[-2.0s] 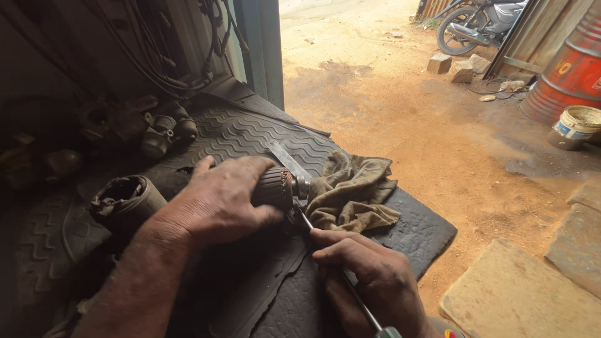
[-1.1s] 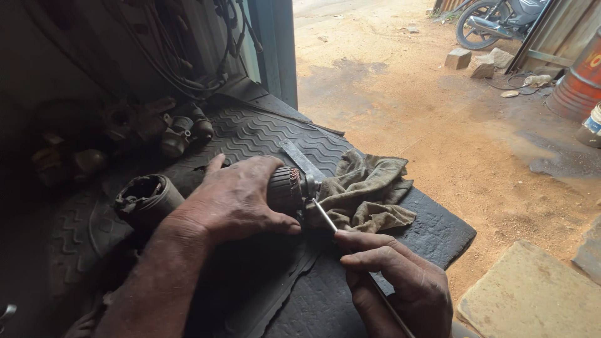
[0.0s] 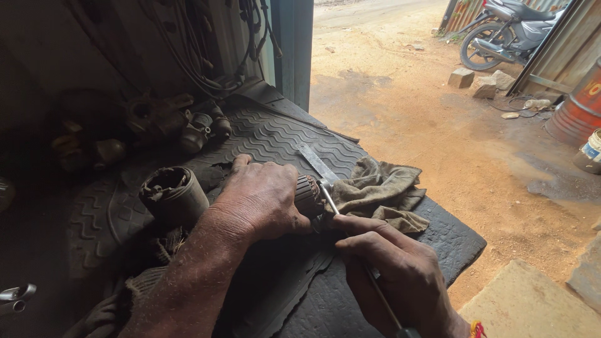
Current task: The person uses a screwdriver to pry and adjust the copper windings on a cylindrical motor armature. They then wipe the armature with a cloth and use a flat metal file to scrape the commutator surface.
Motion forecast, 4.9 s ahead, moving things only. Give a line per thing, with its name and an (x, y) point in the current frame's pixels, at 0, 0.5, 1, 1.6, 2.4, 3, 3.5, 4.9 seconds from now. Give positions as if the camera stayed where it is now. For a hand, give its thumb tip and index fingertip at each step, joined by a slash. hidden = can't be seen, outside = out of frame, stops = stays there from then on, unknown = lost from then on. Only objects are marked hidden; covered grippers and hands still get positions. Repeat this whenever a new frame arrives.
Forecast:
green-handled screwdriver: (372, 279) (365, 285) (357, 287) (361, 288) (378, 285) (382, 278) (366, 295) (363, 298)
left hand: (305, 229)/(284, 192) (304, 231)/(283, 198) (306, 228)/(283, 194) (305, 229)/(281, 197) (314, 217)/(293, 187) (312, 229)/(288, 199) (307, 232)/(286, 196) (298, 233)/(281, 195)
right hand: (348, 254)/(342, 241) (345, 258)/(340, 250) (338, 264)/(334, 254) (344, 262)/(340, 252) (354, 261)/(350, 249) (357, 250)/(353, 248) (340, 264)/(341, 257) (342, 270)/(342, 266)

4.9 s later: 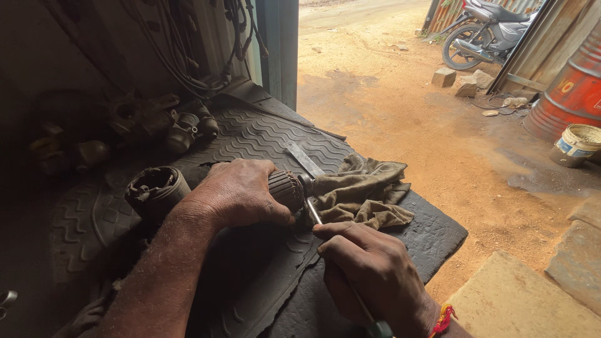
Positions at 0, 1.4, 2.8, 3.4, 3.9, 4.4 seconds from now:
green-handled screwdriver: (351, 284) (239, 149) stops
olive-green cloth rag: (363, 192) (341, 202) (291, 160) (308, 195) (378, 138) (306, 178)
right hand: (331, 259)/(331, 255) (353, 216)/(348, 206) (303, 159)/(305, 154) (307, 181)/(307, 180) (404, 112)/(383, 119) (317, 186)/(317, 182)

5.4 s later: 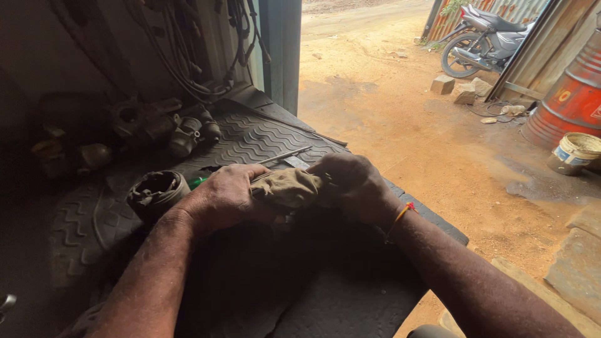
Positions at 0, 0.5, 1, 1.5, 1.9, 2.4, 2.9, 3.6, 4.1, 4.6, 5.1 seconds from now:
cylindrical motor armature: (268, 199) (267, 190) (268, 188) (268, 192) (268, 187) (275, 189) (270, 187) (289, 185) (275, 189) stops
olive-green cloth rag: (291, 190) (311, 163) (344, 142) (293, 138) (286, 149) (293, 138) (291, 151) (320, 160) (297, 149) (310, 157) (300, 148)
left hand: (284, 222)/(280, 190) (279, 220)/(281, 189) (270, 179)/(284, 171) (263, 181)/(284, 170) (270, 185)/(289, 170) (284, 193)/(297, 176) (273, 190)/(291, 174) (307, 200)/(307, 191) (287, 190)/(296, 178) (286, 189)/(295, 185) (280, 186)/(290, 179)
right hand: (315, 190)/(309, 178) (330, 161)/(311, 148) (370, 110)/(340, 110) (303, 149)/(287, 134) (284, 153)/(272, 133) (290, 125)/(277, 128) (298, 143)/(292, 146) (303, 140)/(303, 145) (321, 117)/(295, 125) (301, 149)/(291, 140) (322, 122)/(291, 127)

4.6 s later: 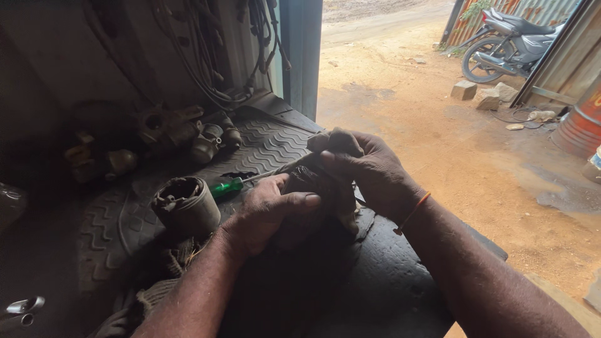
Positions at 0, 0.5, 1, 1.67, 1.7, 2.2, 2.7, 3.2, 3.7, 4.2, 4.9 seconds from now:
cylindrical motor armature: (302, 195) (300, 196) (298, 194) (312, 199) (311, 198) (313, 196) (289, 188) (299, 188) (289, 192) (282, 183) (298, 185)
olive-green cloth rag: (338, 164) (328, 155) (336, 164) (365, 151) (368, 152) (345, 159) (338, 151) (331, 148) (357, 204) (306, 199) (329, 184)
left hand: (314, 199)/(321, 194) (308, 195)/(316, 188) (314, 195)/(320, 193) (328, 204)/(330, 196) (328, 204)/(329, 196) (328, 205)/(329, 199) (299, 179)/(310, 169) (318, 191)/(319, 175) (301, 185)/(306, 174) (296, 174)/(297, 164) (306, 188)/(308, 161)
right hand: (328, 156)/(317, 147) (353, 127)/(319, 132) (325, 165)/(316, 147) (398, 106)/(373, 117) (403, 106)/(378, 115) (347, 134)/(336, 141) (362, 113)/(326, 127) (325, 144)/(318, 133) (355, 180)/(350, 164) (320, 162)/(292, 166) (344, 140)/(320, 148)

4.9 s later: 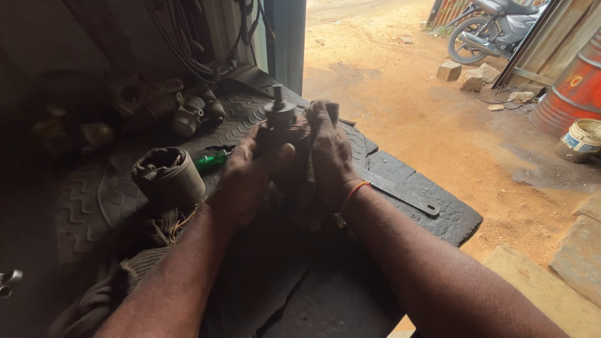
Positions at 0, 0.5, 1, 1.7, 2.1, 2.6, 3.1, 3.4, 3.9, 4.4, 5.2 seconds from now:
cylindrical motor armature: (283, 147) (270, 140) (280, 145) (268, 145) (284, 145) (290, 139) (286, 144) (275, 145) (275, 151) (281, 149) (274, 153)
olive-green cloth rag: (315, 150) (293, 136) (301, 114) (291, 117) (331, 124) (319, 115) (315, 110) (340, 134) (335, 150) (334, 149) (309, 134)
left hand: (291, 149)/(292, 124) (277, 140)/(287, 125) (290, 150)/(284, 122) (278, 148)/(284, 126) (300, 152)/(288, 119) (315, 158)/(300, 117) (311, 164)/(302, 125) (296, 152)/(292, 127) (292, 165)/(295, 129) (290, 166)/(290, 128) (287, 170)/(290, 129)
right hand: (329, 105)/(305, 114) (300, 115)/(274, 121) (308, 110)/(287, 116) (303, 125)/(284, 131) (349, 96)/(316, 96) (339, 101)/(301, 107) (323, 106)/(298, 105) (387, 91)/(342, 94) (386, 103)/(346, 101) (379, 102)/(340, 104) (324, 111)/(300, 123)

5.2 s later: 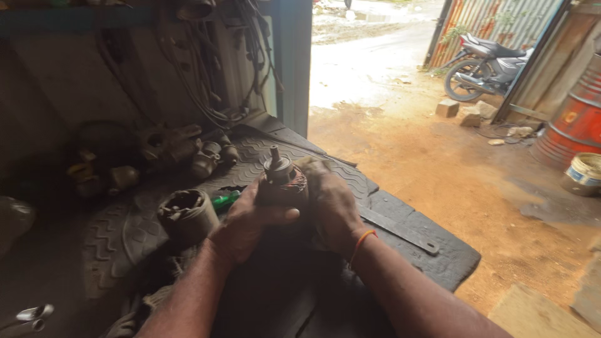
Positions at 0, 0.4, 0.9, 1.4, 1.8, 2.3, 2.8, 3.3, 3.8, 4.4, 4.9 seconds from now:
cylindrical motor armature: (283, 197) (281, 195) (259, 177) (264, 180) (259, 178) (260, 179) (259, 179) (265, 179) (275, 184) (283, 184) (305, 187)
olive-green cloth rag: (314, 178) (309, 173) (277, 189) (301, 175) (271, 189) (286, 181) (301, 191) (280, 197) (337, 188) (225, 174) (225, 174)
left hand: (294, 213)/(297, 175) (291, 203)/(290, 172) (266, 168)/(281, 165) (248, 161)/(264, 167) (245, 162)/(278, 164) (234, 162)/(263, 165) (231, 162)/(246, 157) (241, 162)/(265, 164) (253, 165)/(268, 158) (271, 167)/(285, 166) (298, 172)/(315, 174)
right hand: (327, 158)/(306, 168) (317, 166)/(293, 174) (282, 176)/(285, 153) (311, 173)/(304, 173) (277, 208)/(273, 174) (302, 199)/(298, 171) (317, 165)/(309, 158) (288, 194)/(295, 189) (368, 147)/(354, 151) (286, 190)/(300, 141) (298, 209)/(299, 181)

